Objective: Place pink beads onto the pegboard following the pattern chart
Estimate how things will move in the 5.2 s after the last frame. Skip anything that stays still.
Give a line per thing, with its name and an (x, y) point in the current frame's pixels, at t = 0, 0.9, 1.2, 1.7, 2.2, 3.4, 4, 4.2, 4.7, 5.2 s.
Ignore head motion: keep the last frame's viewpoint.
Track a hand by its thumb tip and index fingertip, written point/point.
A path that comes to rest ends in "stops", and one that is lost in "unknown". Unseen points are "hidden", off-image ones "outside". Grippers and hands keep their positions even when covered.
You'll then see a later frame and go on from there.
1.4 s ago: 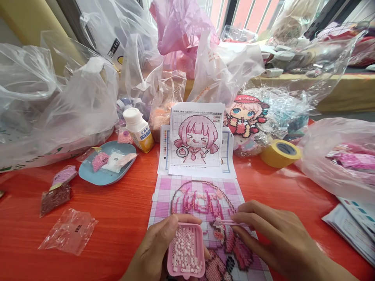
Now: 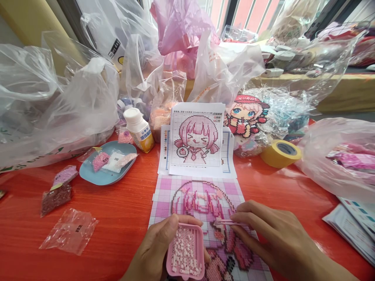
pink bead tray: (186, 251) (186, 250) (186, 249) (196, 247) (199, 250) (200, 251) (196, 248) (192, 242) (186, 241) (186, 242)
pink tweezers: (230, 222) (230, 223) (230, 224) (236, 234) (228, 248) (228, 249) (231, 243) (233, 236) (237, 232) (238, 235)
left hand: (180, 212)/(201, 228) (181, 214)/(200, 227) (178, 212)/(199, 226) (187, 222)/(200, 222) (191, 228)/(201, 225) (193, 229)/(203, 226) (187, 222)/(202, 223) (180, 216)/(197, 219) (178, 211)/(189, 215) (177, 210)/(189, 218)
right hand: (237, 226)/(233, 223) (237, 226)/(233, 223) (237, 226)/(233, 222) (246, 235)/(239, 231) (246, 251)/(233, 242) (243, 249)/(232, 244) (245, 242)/(237, 240) (244, 237)/(236, 233) (241, 233)/(237, 231) (239, 237)/(239, 236)

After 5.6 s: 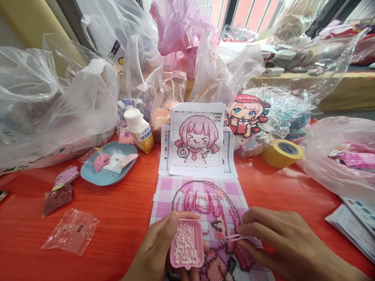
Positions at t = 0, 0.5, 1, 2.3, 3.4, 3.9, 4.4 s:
pink bead tray: (187, 243) (187, 244) (191, 246) (202, 254) (196, 249) (188, 247) (184, 248)
pink tweezers: (238, 237) (239, 237) (238, 235) (229, 251) (236, 237) (236, 235) (238, 237)
left hand: (176, 212)/(190, 222) (178, 210)/(192, 219) (180, 214)/(200, 223) (194, 233)/(206, 228) (188, 220)/(202, 223) (179, 212)/(198, 223) (174, 209)/(197, 224)
right hand: (241, 238)/(240, 237) (241, 237)/(239, 235) (242, 237)/(239, 234) (244, 250)/(233, 246) (252, 240)/(242, 235) (241, 238)/(238, 235) (241, 237)/(243, 237)

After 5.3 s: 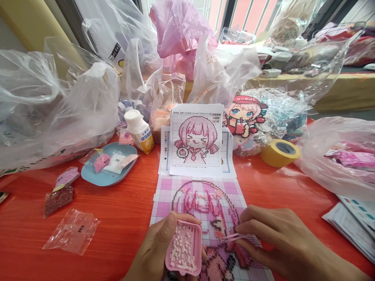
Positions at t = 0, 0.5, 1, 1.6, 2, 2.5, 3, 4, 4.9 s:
pink bead tray: (185, 247) (187, 245) (197, 248) (204, 251) (205, 253) (205, 253) (205, 253) (196, 247) (191, 247)
pink tweezers: (237, 237) (236, 236) (236, 236) (234, 248) (231, 246) (230, 246) (231, 248) (237, 236) (236, 237)
left hand: (181, 212)/(200, 226) (180, 213)/(200, 223) (187, 221)/(202, 221) (190, 229)/(205, 221) (196, 232)/(210, 225) (195, 232)/(209, 226) (195, 232)/(209, 225) (185, 220)/(202, 221) (180, 216)/(200, 225)
right hand: (239, 236)/(240, 236) (239, 237)/(238, 235) (243, 237)/(239, 233) (245, 247)/(236, 242) (243, 249)/(231, 241) (240, 250)/(231, 242) (241, 251)/(232, 243) (241, 238)/(240, 236) (238, 237)/(239, 238)

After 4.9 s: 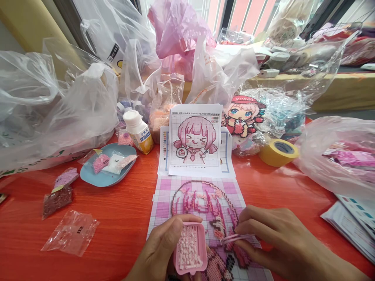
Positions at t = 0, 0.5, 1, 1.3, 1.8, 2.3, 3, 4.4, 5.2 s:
pink bead tray: (190, 247) (191, 248) (195, 249) (199, 251) (201, 252) (201, 251) (173, 216) (179, 236) (201, 246)
pink tweezers: (236, 237) (235, 238) (236, 238) (231, 241) (226, 246) (226, 246) (235, 231) (235, 237) (232, 240)
left hand: (179, 216)/(199, 225) (180, 216)/(200, 226) (186, 221)/(202, 224) (193, 225)/(203, 222) (194, 229)/(203, 224) (192, 230)/(204, 224) (158, 200)/(180, 196) (167, 209)/(189, 213) (188, 226)/(197, 217)
right hand: (238, 237)/(238, 237) (236, 238)/(238, 239) (239, 237)/(237, 236) (246, 243)/(235, 236) (240, 250)/(228, 241) (242, 252)/(228, 241) (242, 234)/(238, 232) (236, 236)/(235, 236) (245, 243)/(235, 234)

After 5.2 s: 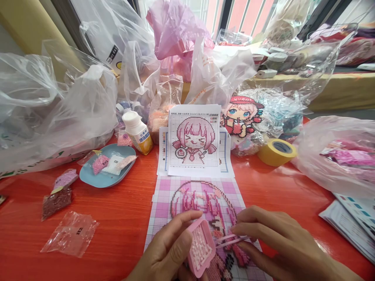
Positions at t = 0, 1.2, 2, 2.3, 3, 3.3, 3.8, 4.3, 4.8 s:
pink bead tray: (200, 246) (202, 250) (195, 245) (192, 247) (191, 249) (191, 249) (195, 248) (197, 246) (200, 247)
pink tweezers: (231, 240) (226, 242) (236, 227) (237, 230) (235, 234) (235, 234) (235, 233) (238, 230) (238, 234)
left hand: (187, 226)/(196, 217) (191, 233)/(198, 222) (181, 219)/(198, 219) (177, 215)/(196, 223) (178, 218)/(197, 226) (178, 216)/(197, 225) (182, 221)/(199, 222) (185, 222)/(198, 220) (187, 227)/(201, 220)
right hand: (243, 242)/(234, 234) (241, 250)/(230, 237) (242, 230)/(238, 228) (238, 231)/(239, 231) (236, 235)/(236, 235) (236, 235)/(234, 234) (236, 234)/(235, 235) (241, 232)/(240, 231) (243, 235)/(242, 233)

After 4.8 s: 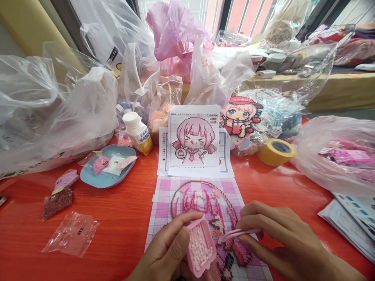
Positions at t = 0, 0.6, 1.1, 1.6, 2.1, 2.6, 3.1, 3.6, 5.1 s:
pink bead tray: (200, 246) (202, 250) (203, 250) (203, 250) (202, 250) (191, 243) (185, 250) (186, 251) (203, 250)
pink tweezers: (238, 233) (231, 244) (230, 245) (230, 244) (231, 243) (235, 230) (234, 232) (234, 231) (230, 243)
left hand: (187, 227)/(201, 220) (190, 231)/(204, 223) (190, 231)/(203, 223) (190, 230)/(202, 222) (190, 230)/(202, 221) (176, 215)/(197, 219) (181, 218)/(195, 227) (180, 216)/(197, 226) (192, 232)/(201, 222)
right hand: (242, 234)/(242, 232) (238, 249)/(231, 240) (239, 247)/(231, 240) (239, 246)/(233, 241) (240, 244)/(236, 239) (238, 231)/(236, 231) (237, 232)/(236, 234) (234, 232)/(236, 233) (239, 244)/(231, 237)

